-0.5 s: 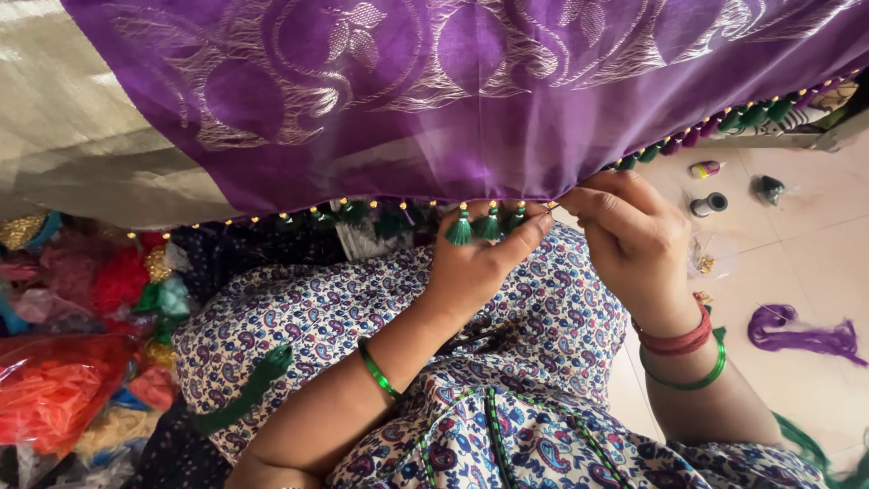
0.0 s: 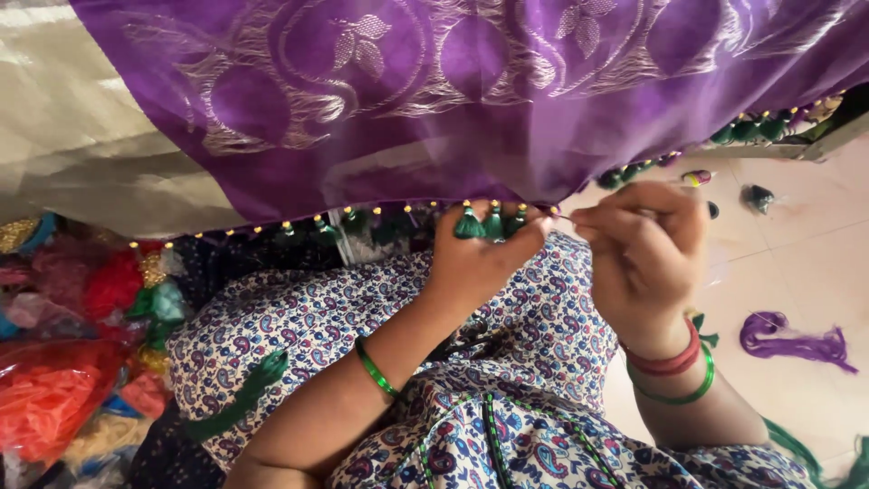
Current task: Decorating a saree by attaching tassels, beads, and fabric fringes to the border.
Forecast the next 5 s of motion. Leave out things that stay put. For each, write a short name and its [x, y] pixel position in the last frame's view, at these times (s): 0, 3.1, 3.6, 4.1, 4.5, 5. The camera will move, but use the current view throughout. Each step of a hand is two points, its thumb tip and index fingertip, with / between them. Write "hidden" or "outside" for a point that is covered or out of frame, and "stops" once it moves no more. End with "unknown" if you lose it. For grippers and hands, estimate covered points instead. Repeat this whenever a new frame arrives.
purple and gold saree: [441, 98] [434, 92] [426, 88] [433, 73] [420, 69] [429, 55]
purple thread bundle with needle: [559, 216] [716, 251] [531, 299] [529, 217] [505, 261] [540, 247]
left hand: [542, 227]/[539, 227] [545, 224]/[551, 228] [533, 213]/[553, 207] [515, 217]/[524, 221] [528, 185]/[534, 192] [516, 208]/[524, 196]

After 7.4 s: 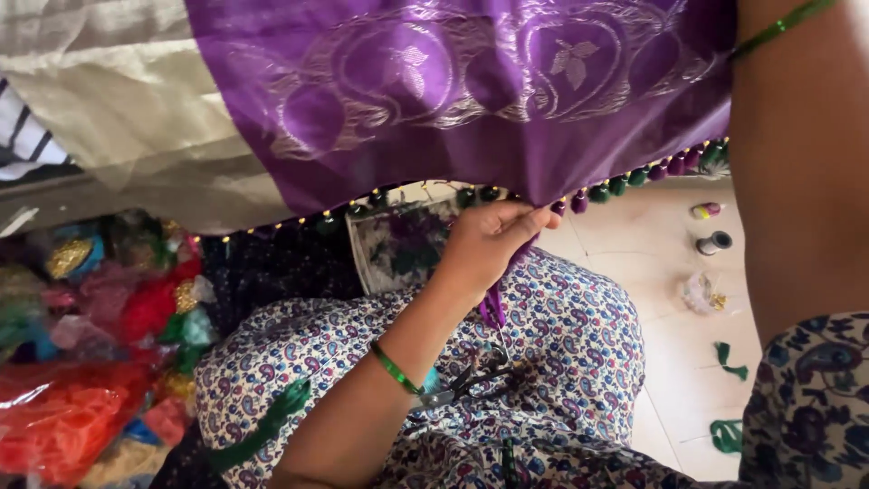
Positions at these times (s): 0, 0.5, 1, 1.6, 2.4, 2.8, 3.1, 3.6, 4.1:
purple and gold saree: [468, 95] [479, 96] [481, 94] [484, 91] [487, 101] stops
purple thread bundle with needle: [494, 292] [490, 295] [474, 275] [480, 273] [481, 263] [516, 237] [512, 249] [500, 262] [521, 250]
turquoise comb: [429, 380] [429, 380] [429, 380] [352, 462] [636, 250] [616, 258] [610, 265] [631, 234] [705, 286]
left hand: [546, 219]/[556, 222] [547, 216]/[557, 218] [535, 192]/[531, 203] [533, 197]/[541, 211] [545, 216]/[553, 228] [543, 215]/[551, 228] [540, 214]/[546, 226] [537, 212]/[540, 229] [549, 218]/[555, 225]

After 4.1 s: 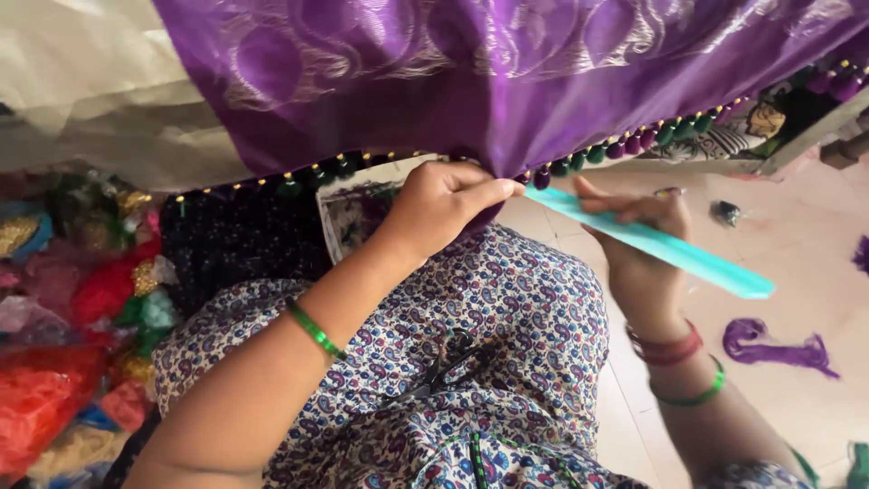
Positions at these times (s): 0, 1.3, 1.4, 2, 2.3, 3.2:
purple and gold saree: [441, 75] [435, 68] [432, 69] [422, 62] [434, 60] [435, 69]
purple thread bundle with needle: [481, 220] [479, 219] [477, 241] [492, 210] [495, 212] [498, 221]
turquoise comb: [645, 240] [556, 233] [560, 262] [495, 345] stops
left hand: [506, 187]/[513, 196] [490, 179]/[496, 195] [492, 186]/[498, 202] [490, 224]/[479, 223] [483, 199]/[472, 194] [487, 204]/[483, 197]
right hand: [591, 220]/[618, 218] [545, 253]/[520, 237] [545, 277]/[523, 262] [502, 188]/[491, 184] [514, 194]/[496, 210] [524, 201]/[508, 213]

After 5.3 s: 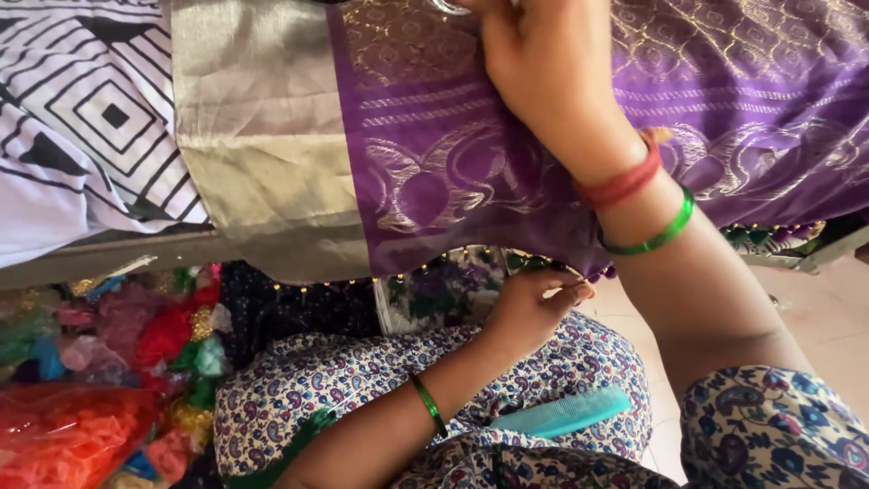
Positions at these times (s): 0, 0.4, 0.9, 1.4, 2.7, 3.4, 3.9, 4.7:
purple and gold saree: [523, 156] [535, 129] [517, 125] [527, 152] [526, 166] [528, 151] [533, 151] [546, 146]
thin silver thread: hidden [566, 171] [540, 236] [575, 262] [586, 290] [541, 262] [557, 279] hidden
left hand: [585, 292]/[584, 290] [581, 283]/[582, 276] [568, 270]/[578, 271] [555, 266]/[567, 268] [567, 292]/[572, 292] [530, 273]/[534, 259] [543, 291]/[545, 285] [543, 276]/[542, 268]

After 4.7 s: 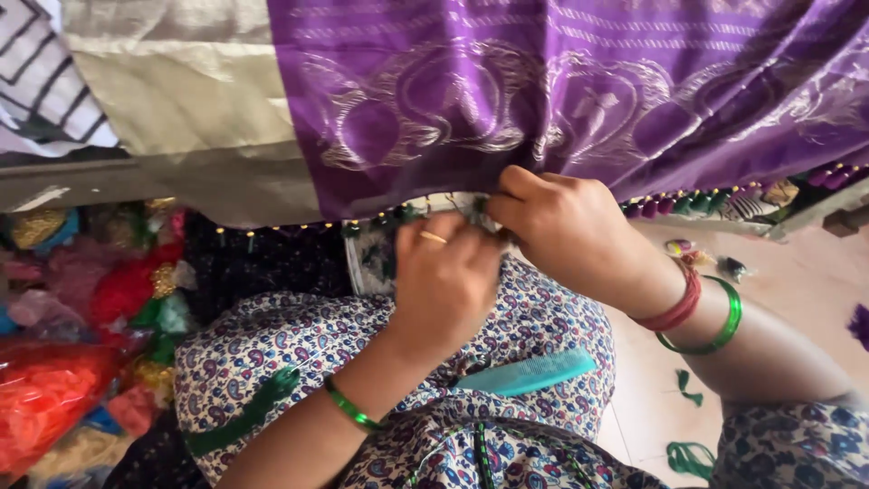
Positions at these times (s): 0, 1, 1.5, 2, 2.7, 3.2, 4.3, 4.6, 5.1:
purple and gold saree: [509, 106] [499, 109] [525, 113] [481, 115] [485, 115] [478, 106] [474, 108] [469, 112] [462, 115]
purple thread bundle with needle: hidden [486, 256] [507, 251] [508, 253] [489, 258] [497, 258] [513, 254] stops
thin silver thread: hidden [523, 254] [517, 252] [512, 250] [506, 249] [511, 245] [521, 246] [528, 249] [519, 262]
left hand: [503, 251]/[503, 242] [511, 259]/[502, 247] [509, 255]/[511, 242] [500, 261]/[495, 250] [497, 255]/[487, 251] [511, 270]/[507, 263] [513, 263]/[513, 253] [515, 274]/[515, 267] [527, 291]/[523, 274]
right hand: [519, 226]/[499, 217] [560, 281]/[532, 264] [535, 221]/[526, 217] [520, 256]/[515, 255] [516, 256]/[515, 252] [522, 252]/[525, 245] [535, 263]/[529, 247] [556, 243]/[552, 241] [526, 277]/[524, 273]

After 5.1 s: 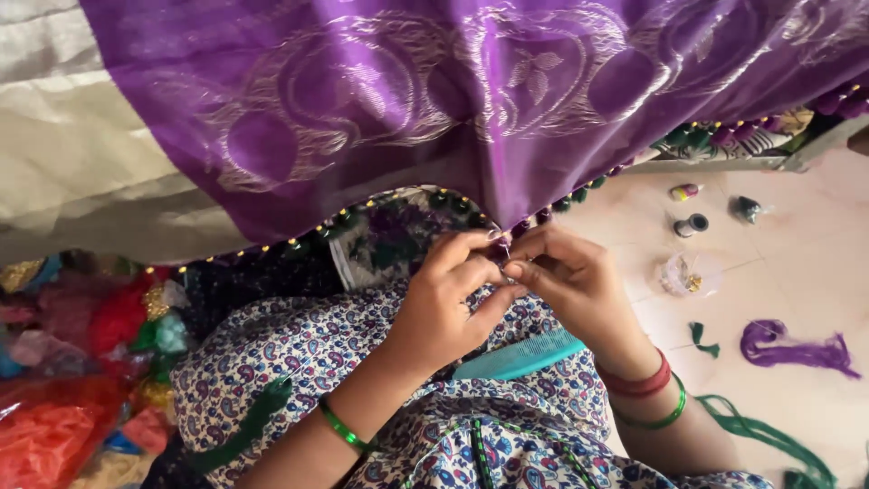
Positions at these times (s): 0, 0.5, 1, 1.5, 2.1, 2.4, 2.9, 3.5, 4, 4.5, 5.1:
purple and gold saree: [428, 102] [432, 105] [434, 104] [421, 115] [429, 112] [420, 112] [425, 103] [426, 119] [422, 127] [408, 158] [422, 123]
purple thread bundle with needle: [500, 249] [504, 249] [510, 242] [468, 254] [478, 253] [516, 237] [525, 234] [495, 242] [470, 250] [491, 196] [477, 219]
turquoise comb: [521, 357] [521, 357] [521, 357] [521, 357] [521, 357] [521, 357] [521, 357] [521, 357] [544, 377] [557, 358] [506, 312]
thin silver thread: [505, 254] [508, 252] [512, 237] [510, 239] [509, 234] [519, 244] [528, 244] [503, 268] [490, 239] [488, 229] [486, 216]
left hand: [515, 285]/[508, 268] [492, 262]/[492, 248] [490, 232]/[480, 236] [505, 250]/[502, 240] [504, 246]/[493, 236] [510, 252]/[504, 244] [516, 255]/[507, 249] [492, 272]/[491, 268] [487, 257]/[477, 254] [494, 206]/[487, 209] [482, 231]/[472, 232]
right hand: [516, 268]/[513, 264] [530, 261]/[522, 252] [560, 250]/[535, 238] [527, 235]/[524, 216] [533, 244]/[521, 229] [536, 251]/[539, 243] [550, 255]/[551, 244] [516, 291]/[509, 279] [513, 405]/[491, 380] [559, 367]/[536, 339] [492, 394]/[480, 386]

